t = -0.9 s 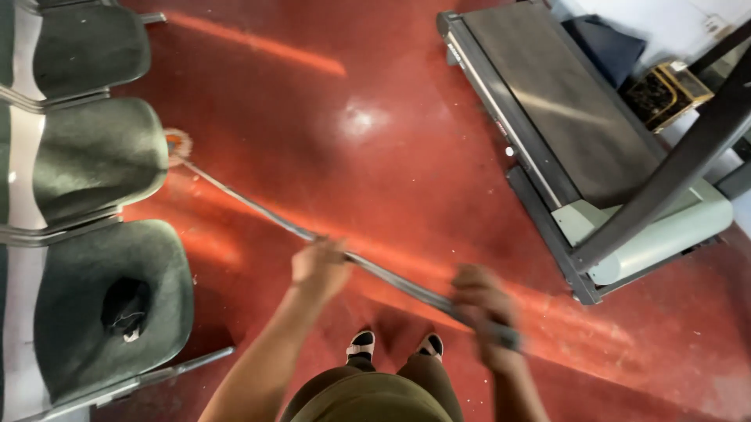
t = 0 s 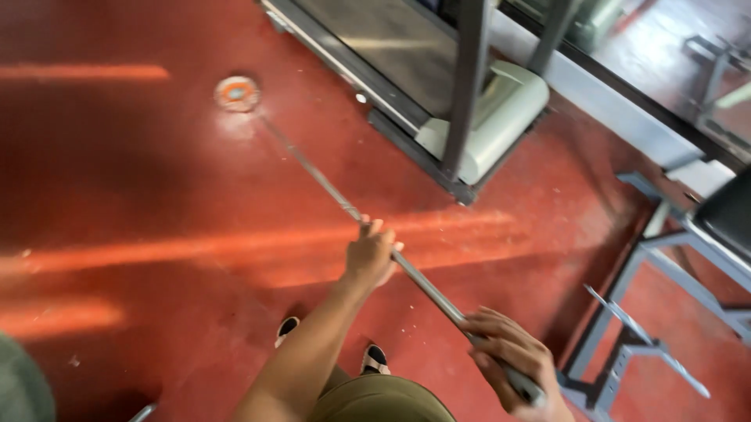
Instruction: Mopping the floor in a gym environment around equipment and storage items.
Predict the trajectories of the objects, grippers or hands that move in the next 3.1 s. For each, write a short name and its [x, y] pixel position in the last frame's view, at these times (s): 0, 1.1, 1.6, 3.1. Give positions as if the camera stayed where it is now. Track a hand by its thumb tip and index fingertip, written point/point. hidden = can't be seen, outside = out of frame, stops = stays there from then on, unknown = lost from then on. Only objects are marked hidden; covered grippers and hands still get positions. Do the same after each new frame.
long metal mop with round orange head: [352, 212] [326, 167] [329, 231] outside
left hand: [394, 248]/[387, 246] [322, 254]/[321, 210] [353, 270]/[365, 244] outside
right hand: [471, 360]/[469, 356] [352, 324]/[360, 333] outside outside

